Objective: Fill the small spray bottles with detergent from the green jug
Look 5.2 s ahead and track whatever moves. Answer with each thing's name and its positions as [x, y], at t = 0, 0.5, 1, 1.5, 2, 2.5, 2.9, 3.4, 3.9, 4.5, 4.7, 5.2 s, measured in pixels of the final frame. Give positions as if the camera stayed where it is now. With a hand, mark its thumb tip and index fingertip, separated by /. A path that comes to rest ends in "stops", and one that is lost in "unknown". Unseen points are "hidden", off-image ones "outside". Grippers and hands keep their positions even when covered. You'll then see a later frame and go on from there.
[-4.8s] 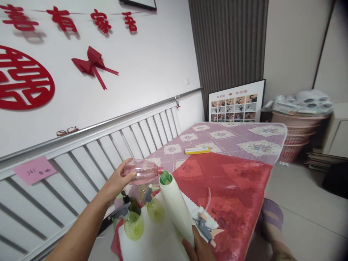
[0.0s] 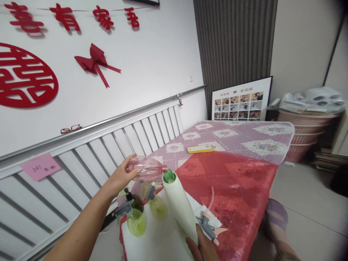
left hand: [142, 166]/[137, 155] [141, 166]/[137, 154] [141, 166]/[137, 153] [141, 166]/[137, 153] [142, 166]/[137, 152] [142, 166]/[137, 152] [142, 166]/[137, 151] [143, 165]/[138, 150] [143, 165]/[139, 150] [145, 164]/[139, 148] stops

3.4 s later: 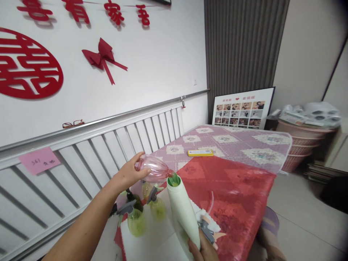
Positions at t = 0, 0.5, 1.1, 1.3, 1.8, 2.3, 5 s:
clear pink spray bottle: [154, 169] [154, 169] [155, 169] [155, 168] [156, 168] [158, 166] [154, 243]
grey and pink spray head: [208, 232] [208, 232] [208, 232] [208, 232] [208, 232] [208, 232] [237, 198]
left hand: [150, 168]/[145, 152] [151, 168]/[145, 152] [153, 168]/[145, 150] [153, 167]/[146, 150] [154, 166]/[147, 148] [158, 164]/[153, 145] [142, 244]/[149, 240]
right hand: [188, 239]/[185, 224] [188, 239]/[185, 222] [189, 239]/[185, 222] [189, 239]/[185, 223] [189, 239]/[185, 223] [188, 239]/[185, 224] [236, 203]/[233, 196]

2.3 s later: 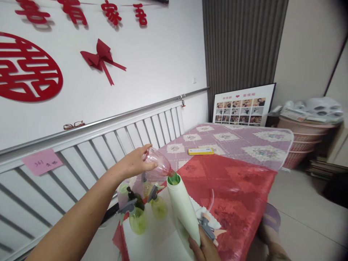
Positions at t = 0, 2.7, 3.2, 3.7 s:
clear pink spray bottle: [158, 165] [155, 240] [156, 243] [153, 248]
pale green detergent jug: [183, 214] [169, 212] stops
grey and pink spray head: [208, 229] [234, 196] [204, 185] [164, 191]
left hand: [157, 164]/[152, 144] [143, 242]/[150, 237] [142, 245]/[151, 237] [141, 248]/[147, 240]
right hand: [189, 236]/[185, 222] [236, 200]/[233, 193] [192, 180]/[197, 174] [156, 193]/[159, 195]

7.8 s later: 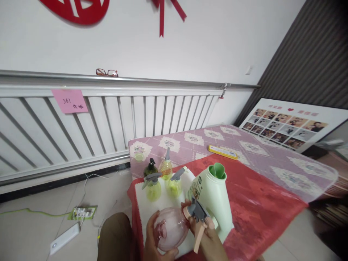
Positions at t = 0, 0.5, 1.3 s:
clear pink spray bottle: [171, 229] [171, 230] [167, 205]
grey and pink spray head: [199, 214] [200, 216] [176, 193]
left hand: [169, 250]/[156, 214] [171, 254]/[158, 216] [165, 236]/[167, 226]
right hand: [191, 213]/[182, 209] [184, 217]/[182, 208] [174, 198]/[172, 194]

